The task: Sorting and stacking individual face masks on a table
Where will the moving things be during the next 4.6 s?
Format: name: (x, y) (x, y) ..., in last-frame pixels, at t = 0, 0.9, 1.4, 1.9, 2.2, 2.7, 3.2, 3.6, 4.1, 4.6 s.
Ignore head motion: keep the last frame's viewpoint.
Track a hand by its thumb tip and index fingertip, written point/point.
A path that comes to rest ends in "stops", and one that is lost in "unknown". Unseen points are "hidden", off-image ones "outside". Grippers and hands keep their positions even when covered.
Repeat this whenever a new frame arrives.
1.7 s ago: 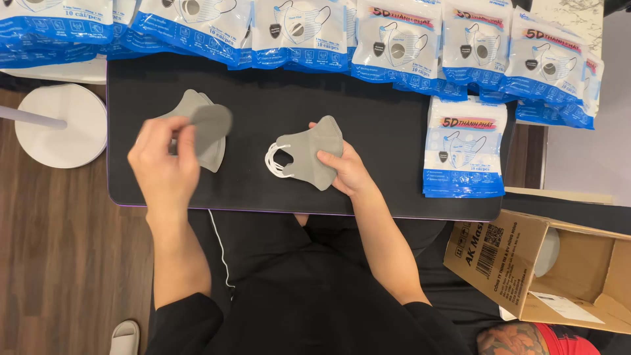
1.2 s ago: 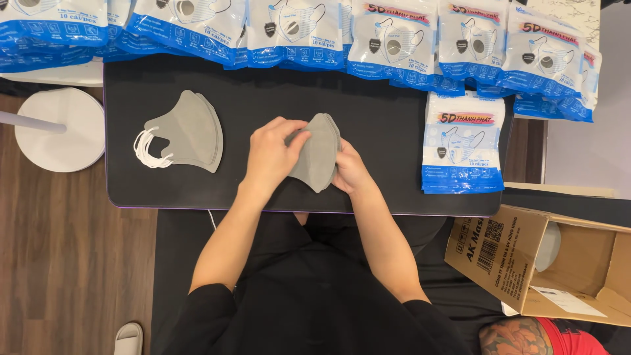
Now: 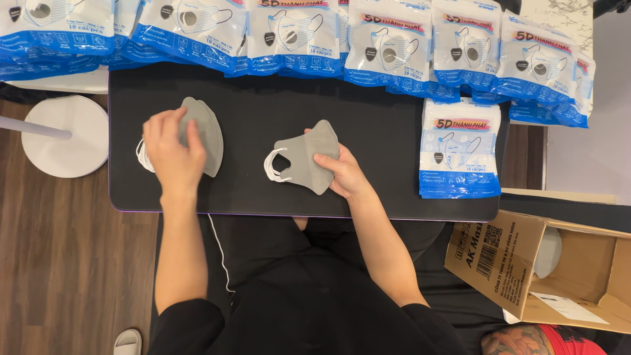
grey face mask: (200, 137) (198, 137) (194, 140) (259, 145) (311, 162) (319, 159) (317, 159) hidden hidden hidden
left hand: (189, 122)/(187, 112) (190, 122)/(178, 106) (180, 120)/(171, 127) (242, 142)/(240, 131) (301, 149)/(303, 136) (310, 141)/(311, 132) (311, 143)/(309, 130) (226, 119)/(219, 108) (189, 125)/(181, 111) (191, 125)/(177, 109)
right hand: (311, 154)/(310, 139) (312, 154)/(310, 139) (312, 155)/(310, 140) (313, 156)/(309, 141) (316, 161)/(313, 147) (327, 148)/(314, 138) (314, 161)/(313, 142) stops

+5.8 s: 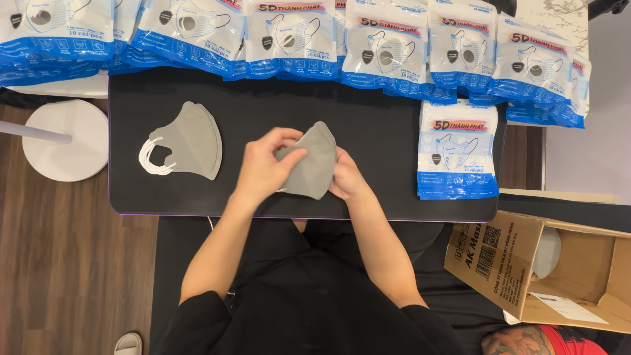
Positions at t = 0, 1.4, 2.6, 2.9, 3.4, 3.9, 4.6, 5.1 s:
grey face mask: (187, 141) (187, 141) (187, 141) (199, 139) (202, 134) (307, 159) (318, 158) (316, 160)
left hand: (306, 153)/(301, 136) (294, 153)/(293, 131) (201, 129)/(174, 115) (187, 126)/(174, 122) (184, 122)/(178, 134) (297, 151)/(291, 135) (307, 142)/(308, 133) (306, 142)/(308, 134)
right hand: (315, 164)/(312, 151) (312, 160)/(309, 148) (312, 160)/(309, 147) (312, 161)/(309, 148) (312, 161)/(309, 148) (313, 163)/(310, 150) (322, 151)/(309, 142) (312, 162)/(309, 148)

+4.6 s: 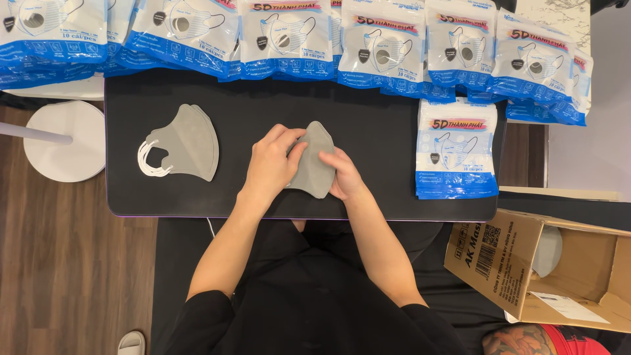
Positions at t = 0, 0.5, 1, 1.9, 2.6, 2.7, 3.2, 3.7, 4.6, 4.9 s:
stack of grey face masks: (312, 160) (311, 161) (310, 161) (300, 161) (299, 161) (299, 161) (299, 162) (300, 160) (312, 162) (312, 162)
grey face mask: (183, 143) (183, 143) (183, 143) (183, 143) (184, 140) (180, 143) (160, 157) (189, 168) (313, 163) (317, 162)
left hand: (304, 142)/(304, 133) (303, 142)/(304, 134) (300, 144)/(301, 137) (185, 130)/(176, 118) (187, 131)/(173, 122) (184, 131)/(174, 130) (135, 140)/(148, 141) (152, 158)/(161, 164) (310, 139)/(306, 131) (312, 141)/(307, 131)
right hand: (319, 151)/(307, 142) (309, 162)/(306, 147) (307, 163)/(306, 149) (308, 163)/(306, 148) (308, 163)/(305, 148) (308, 163)/(305, 148) (308, 164)/(305, 149) (309, 162)/(306, 147) (319, 151)/(307, 145) (310, 161)/(305, 149)

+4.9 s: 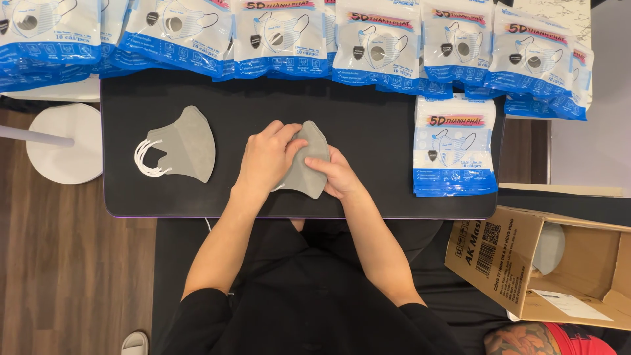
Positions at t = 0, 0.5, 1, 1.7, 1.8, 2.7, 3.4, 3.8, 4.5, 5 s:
stack of grey face masks: (306, 160) (294, 160) (293, 160) hidden hidden (324, 182) (300, 223) (322, 189) hidden hidden
blue and white mask pouch: (455, 146) (455, 146) (454, 147) (365, 175) (329, 167) (279, 158) (274, 157) (275, 165) (321, 167) (315, 163)
left hand: (305, 139)/(300, 130) (426, 177)/(418, 144) (429, 168)/(418, 141) (336, 150)/(347, 150) (299, 143)/(313, 145) (301, 187)/(305, 171) (303, 205)/(305, 197) (301, 183)/(313, 164) (330, 215)/(350, 197) (328, 208)/(345, 186)
right hand: (304, 159)/(299, 147) (304, 161)/(301, 148) (302, 159)/(299, 147) (311, 157)/(311, 146) (314, 157)/(317, 146) (305, 179)/(315, 177) (313, 215)/(314, 200) (314, 193)/(322, 185) (318, 183)/(324, 180) (323, 179)/(328, 180)

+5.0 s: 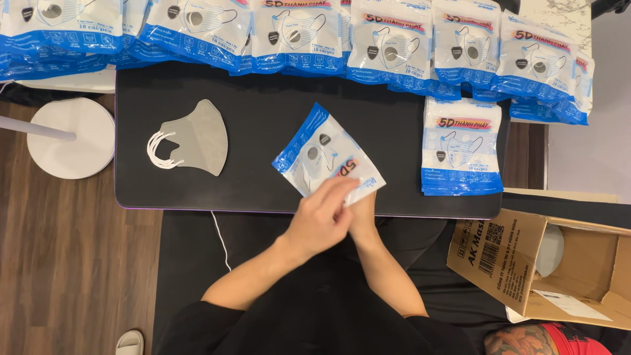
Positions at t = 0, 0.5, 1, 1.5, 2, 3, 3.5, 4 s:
blue and white mask pouch: (328, 161) (345, 161) (331, 188) (325, 188) (324, 195) (325, 203) (325, 205) (331, 207)
left hand: (342, 204)/(361, 183) (337, 232)/(346, 180) (292, 181)/(293, 178) (285, 185)/(287, 181) (287, 191)/(290, 191) (301, 200)/(305, 202) (307, 202)/(312, 205) (317, 206)/(322, 207)
right hand: (334, 177)/(338, 179) (341, 179)/(344, 186) (358, 188)/(357, 185) (367, 186)/(391, 181) (351, 190)/(360, 182) (344, 196)/(347, 194) (338, 198)/(340, 201) (328, 204)/(329, 202)

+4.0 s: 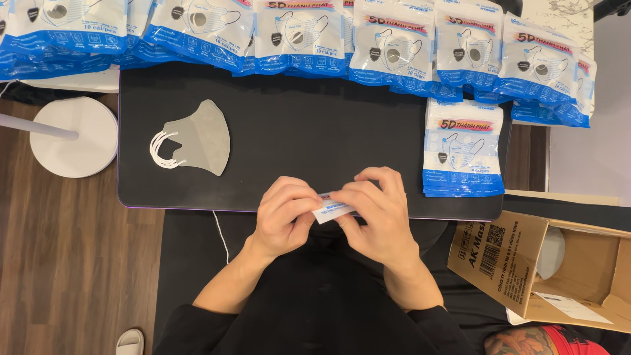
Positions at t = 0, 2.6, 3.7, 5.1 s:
blue and white mask pouch: (332, 207) (240, 21) stops
left hand: (319, 206)/(324, 206) (229, 132)/(201, 107) (240, 129)/(211, 99) (238, 130)/(209, 100)
right hand: (330, 204)/(331, 202) (402, 190)/(400, 201) unknown

